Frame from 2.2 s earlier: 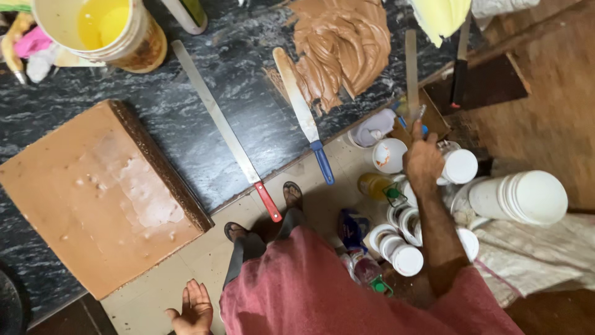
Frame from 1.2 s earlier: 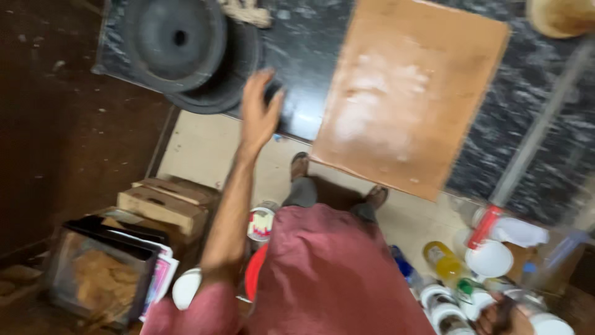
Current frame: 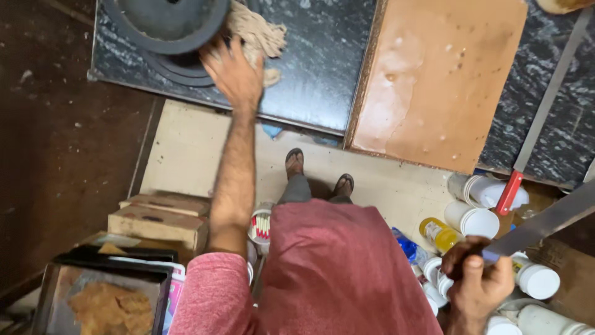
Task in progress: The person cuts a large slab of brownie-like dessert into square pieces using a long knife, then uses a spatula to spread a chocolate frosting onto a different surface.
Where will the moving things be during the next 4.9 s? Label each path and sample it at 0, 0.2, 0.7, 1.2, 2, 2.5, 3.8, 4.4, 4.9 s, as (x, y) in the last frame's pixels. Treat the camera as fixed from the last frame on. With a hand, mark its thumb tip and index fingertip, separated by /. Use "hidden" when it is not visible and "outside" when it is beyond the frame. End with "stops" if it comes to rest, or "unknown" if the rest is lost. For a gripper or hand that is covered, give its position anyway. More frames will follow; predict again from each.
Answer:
long serrated knife with dark handle: (539, 227) (475, 145) (245, 167) (314, 212) outside (593, 190) (397, 80) (385, 118) (411, 131)
beige stringy cloth rag: (256, 39) (246, 43) (288, 184) (194, 121) (238, 49) (230, 56) stops
left hand: (263, 57)/(237, 38) (247, 70)/(234, 48) (280, 177)/(272, 167) (187, 101)/(199, 110) (255, 58)/(231, 35) (328, 167)/(327, 150) (350, 163)/(352, 151) (357, 154)/(357, 151) (358, 153)/(357, 150)
right hand: (473, 256)/(471, 245) (423, 242)/(427, 230) (298, 208)/(306, 192) (374, 255)/(375, 240) (591, 262)/(571, 242) (498, 249)/(503, 244) (372, 142)/(382, 146) (361, 168)/(376, 168) (383, 174)/(397, 174)

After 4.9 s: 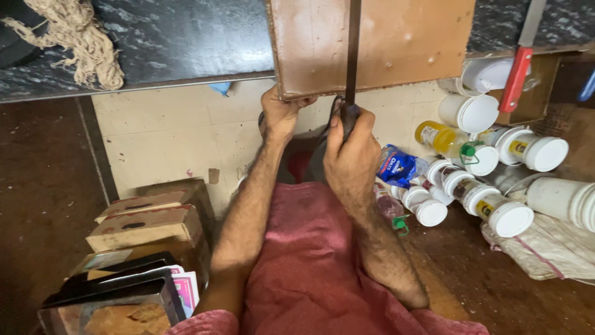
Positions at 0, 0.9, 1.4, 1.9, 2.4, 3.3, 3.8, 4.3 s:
long serrated knife with dark handle: (353, 48) (376, 46) (410, 42) (443, 37) (489, 18) outside outside outside
left hand: (306, 93)/(304, 89) (292, 93)/(291, 86) (284, 94)/(283, 80) (285, 92)/(284, 82) (284, 88)/(282, 83) (303, 102)/(300, 99) stops
right hand: (334, 120)/(351, 113) (363, 111)/(375, 107) (392, 107)/(404, 101) (422, 101)/(433, 96) (447, 77)/(454, 74) outside outside outside

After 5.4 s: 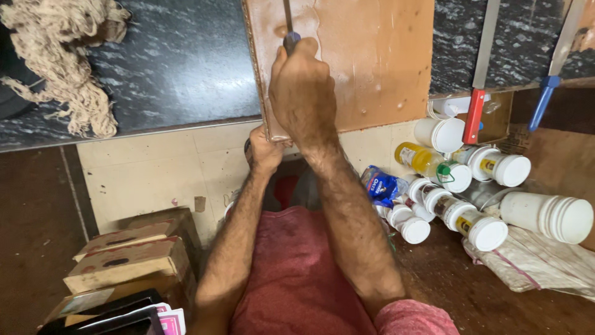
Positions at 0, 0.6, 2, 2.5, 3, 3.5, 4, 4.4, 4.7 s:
long serrated knife with dark handle: (288, 19) (282, 42) (289, 124) (293, 149) (361, 124) outside outside outside (313, 10)
left hand: (290, 134)/(287, 134) (283, 126)/(283, 124) (283, 117)/(283, 114) (284, 123)/(283, 112) (288, 124)/(287, 122) (292, 136)/(290, 128) stops
right hand: (279, 54)/(297, 61) (275, 85)/(296, 90) (285, 175)/(301, 173) (294, 209)/(311, 204) (352, 233)/(365, 229) (302, 44)/(316, 57) (298, 29)/(313, 44) (298, 26)/(312, 40) (306, 52)/(322, 63)

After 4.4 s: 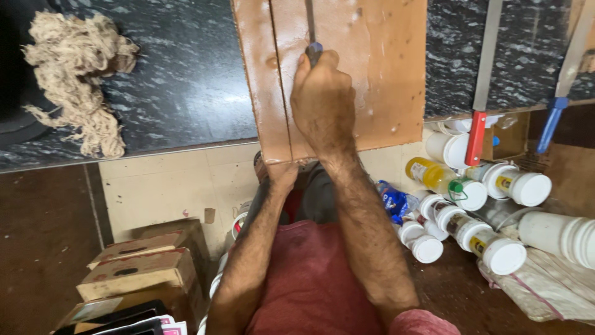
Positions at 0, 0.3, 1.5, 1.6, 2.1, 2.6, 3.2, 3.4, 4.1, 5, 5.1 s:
long serrated knife with dark handle: (311, 24) (315, 42) (323, 113) (323, 126) (317, 150) (365, 208) (340, 17) (336, 12) (369, 6) (409, 5) (398, 4)
left hand: (298, 151)/(295, 145) (300, 149)/(296, 143) (307, 139)/(302, 133) (307, 138)/(302, 131) (304, 138)/(301, 135) (304, 140)/(302, 135) (318, 153)/(311, 143) (319, 150)/(313, 142) (314, 149)/(307, 143) (309, 150)/(299, 142) (311, 150)/(300, 140)
right hand: (301, 57)/(315, 69) (309, 80)/(325, 89) (314, 161)/(329, 162) (316, 176)/(333, 175) (312, 203)/(328, 200) (363, 297)/(377, 290) (331, 68)/(343, 77) (326, 54)/(340, 65) (357, 47)/(364, 60) (392, 42)/(397, 55) (385, 41)/(388, 54)

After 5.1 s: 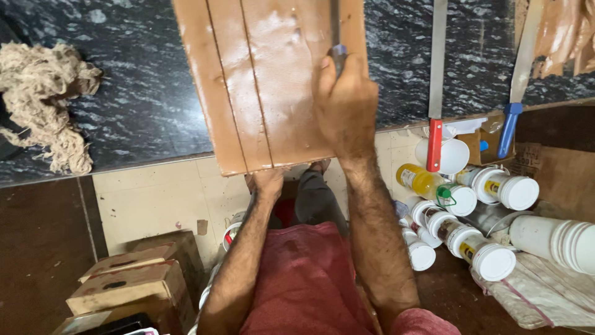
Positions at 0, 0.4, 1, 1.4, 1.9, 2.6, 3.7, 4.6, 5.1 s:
long serrated knife with dark handle: (336, 26) (283, 32) (283, 32) (286, 60) (301, 104) (303, 138) (350, 226) (314, 29) (312, 30)
left hand: (285, 161)/(275, 153) (288, 161)/(277, 150) (290, 161)/(277, 148) (289, 158)/(275, 144) (293, 153)/(278, 138) (297, 149)/(288, 141) (290, 155)/(294, 150) (306, 162)/(299, 152) (305, 161)/(297, 152)
right hand: (326, 61)/(334, 72) (277, 64)/(293, 74) (275, 57)/(290, 64) (278, 87)/(294, 94) (297, 141)/(311, 144) (299, 184)/(315, 187) (360, 305)/(372, 294) (307, 62)/(320, 72) (306, 62)/(318, 69)

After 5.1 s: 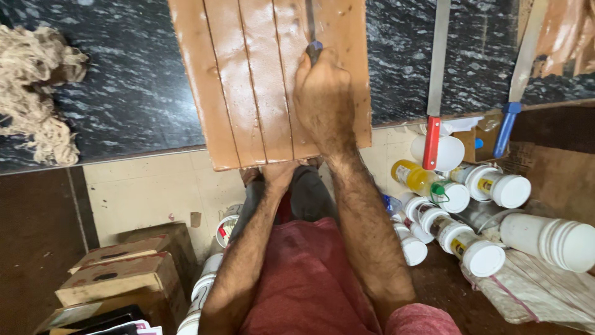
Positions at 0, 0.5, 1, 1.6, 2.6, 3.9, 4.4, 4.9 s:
long serrated knife with dark handle: (311, 23) (317, 61) (316, 106) (320, 136) (365, 266) (351, 21) (345, 31) (343, 94)
left hand: (302, 157)/(293, 148) (300, 153)/(289, 142) (300, 150)/(286, 137) (304, 145)/(293, 135) (304, 148)/(301, 138) (317, 155)/(308, 142) (313, 149)/(305, 143) (314, 144)/(304, 134)
right hand: (304, 56)/(316, 64) (311, 100)/(325, 106) (309, 153)/(324, 143) (313, 183)/(330, 183) (368, 299)/(377, 293) (340, 60)/(353, 67) (334, 66)/(351, 71) (337, 140)/(358, 133)

